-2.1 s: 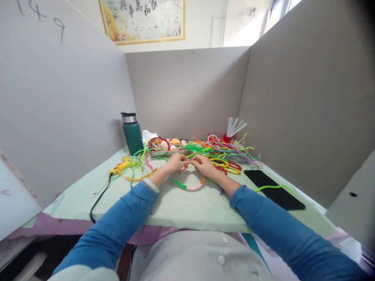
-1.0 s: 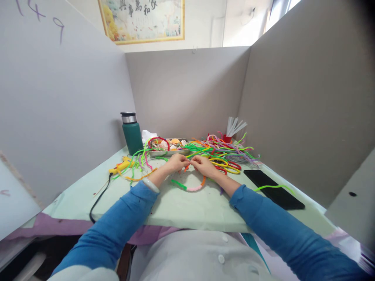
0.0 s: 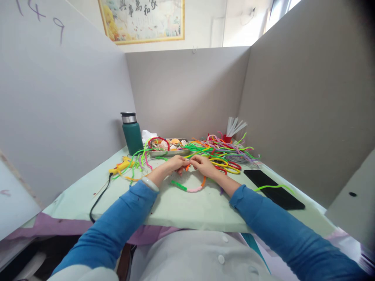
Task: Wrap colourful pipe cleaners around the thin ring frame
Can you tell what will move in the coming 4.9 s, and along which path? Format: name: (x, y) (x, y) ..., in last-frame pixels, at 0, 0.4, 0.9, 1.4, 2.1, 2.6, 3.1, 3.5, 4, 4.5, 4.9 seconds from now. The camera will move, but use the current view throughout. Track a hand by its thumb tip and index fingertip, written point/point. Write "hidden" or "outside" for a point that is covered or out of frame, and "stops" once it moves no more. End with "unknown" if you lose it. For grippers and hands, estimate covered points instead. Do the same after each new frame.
left hand: (192, 163)/(188, 169) (190, 164)/(189, 168) (191, 167)/(191, 167) (192, 163)/(191, 167) (193, 161)/(191, 166) (192, 161)/(190, 167) (190, 160)/(188, 164) (190, 160)/(189, 161) stops

